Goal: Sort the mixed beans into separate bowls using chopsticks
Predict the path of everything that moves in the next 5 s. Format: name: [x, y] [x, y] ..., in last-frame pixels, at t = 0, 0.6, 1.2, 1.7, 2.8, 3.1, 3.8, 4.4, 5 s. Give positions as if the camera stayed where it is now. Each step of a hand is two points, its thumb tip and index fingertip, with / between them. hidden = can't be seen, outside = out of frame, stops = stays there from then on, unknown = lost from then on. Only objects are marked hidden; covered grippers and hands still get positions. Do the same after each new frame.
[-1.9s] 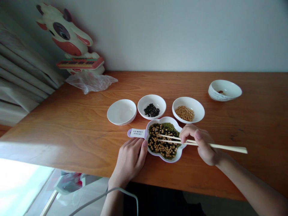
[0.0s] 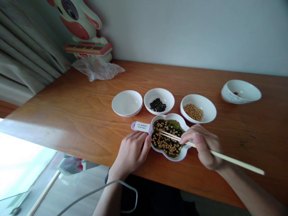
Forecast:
pair of wooden chopsticks: [208, 151] [206, 155] [200, 167] [199, 168] [207, 154] [206, 152] [217, 163] [249, 154] [238, 146]
yellow soybean: hidden hidden hidden hidden hidden hidden [163, 131] [195, 106] hidden
right hand: [194, 137]/[183, 145] [192, 144]/[181, 147] [187, 167]/[179, 153] [187, 172]/[178, 156] [202, 146]/[182, 149] [198, 140]/[182, 148] [212, 155]/[188, 153] [253, 151]/[216, 134] [244, 134]/[210, 138]

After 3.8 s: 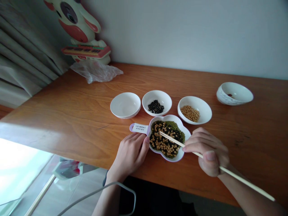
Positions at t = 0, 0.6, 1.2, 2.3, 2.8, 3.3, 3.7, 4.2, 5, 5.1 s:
pair of wooden chopsticks: [212, 163] [241, 153] [231, 146] [207, 148] [207, 149] [206, 150] [205, 150] [203, 154] [205, 157] [208, 158]
yellow soybean: [161, 133] [191, 107] hidden hidden hidden hidden hidden hidden hidden hidden
right hand: [208, 154]/[185, 154] [245, 150]/[211, 135] [237, 134]/[206, 138] [211, 137]/[187, 148] [210, 138]/[186, 149] [206, 139]/[185, 150] [206, 139]/[184, 149] [197, 144]/[183, 150] [198, 149]/[183, 153] [202, 149]/[185, 153]

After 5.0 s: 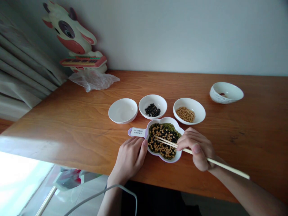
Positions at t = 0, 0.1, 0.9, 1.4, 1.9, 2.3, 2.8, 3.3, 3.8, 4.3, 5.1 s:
pair of wooden chopsticks: [200, 156] [202, 157] [199, 154] [202, 154] [202, 147] [203, 147] [201, 145] [202, 143] [200, 144] [202, 143] [238, 133]
right hand: [193, 148]/[180, 153] [196, 148]/[182, 153] [189, 142]/[179, 150] [201, 147]/[183, 152] [203, 136]/[183, 146] [207, 137]/[184, 146] [203, 133]/[182, 144] [196, 130]/[182, 142] [197, 132]/[181, 143] [197, 130]/[182, 142] [259, 120]/[214, 124]

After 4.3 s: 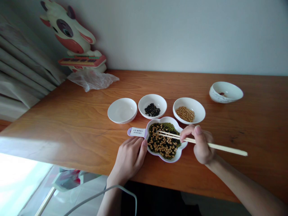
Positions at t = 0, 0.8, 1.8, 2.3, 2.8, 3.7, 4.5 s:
pair of wooden chopsticks: [202, 143] [238, 133] [209, 102] [193, 114] [199, 109] [188, 122] [191, 122]
right hand: [197, 129]/[182, 142] [259, 119]/[214, 123] [184, 97]/[180, 118] [170, 118]/[180, 127] [174, 108]/[183, 120] [165, 126]/[177, 140] [167, 120]/[176, 138]

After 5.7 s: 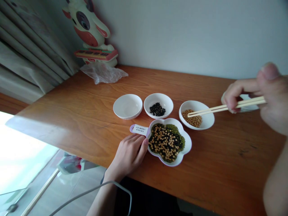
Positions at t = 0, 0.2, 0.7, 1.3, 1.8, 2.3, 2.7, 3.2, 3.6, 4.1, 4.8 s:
pair of wooden chopsticks: [235, 105] [241, 101] [230, 118] [195, 129] [194, 129] [233, 110] [245, 103] [241, 109] [219, 117] [208, 119] [224, 116]
yellow soybean: hidden hidden hidden hidden [157, 134] [178, 117] [196, 114] hidden hidden hidden hidden

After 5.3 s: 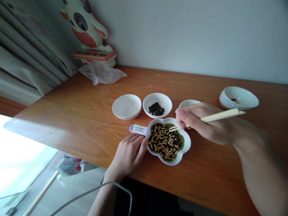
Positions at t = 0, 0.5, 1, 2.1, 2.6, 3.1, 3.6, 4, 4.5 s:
pair of wooden chopsticks: [206, 119] [208, 118] [206, 118] [234, 108] [206, 127] [199, 129] [195, 128] [198, 126] [214, 121]
right hand: [177, 115]/[188, 129] [179, 114]/[189, 129] [179, 113]/[190, 128] [253, 80]/[228, 111] [175, 122]/[184, 135] [170, 123]/[180, 136] [168, 123]/[176, 136] [171, 121]/[179, 134] [183, 114]/[188, 131]

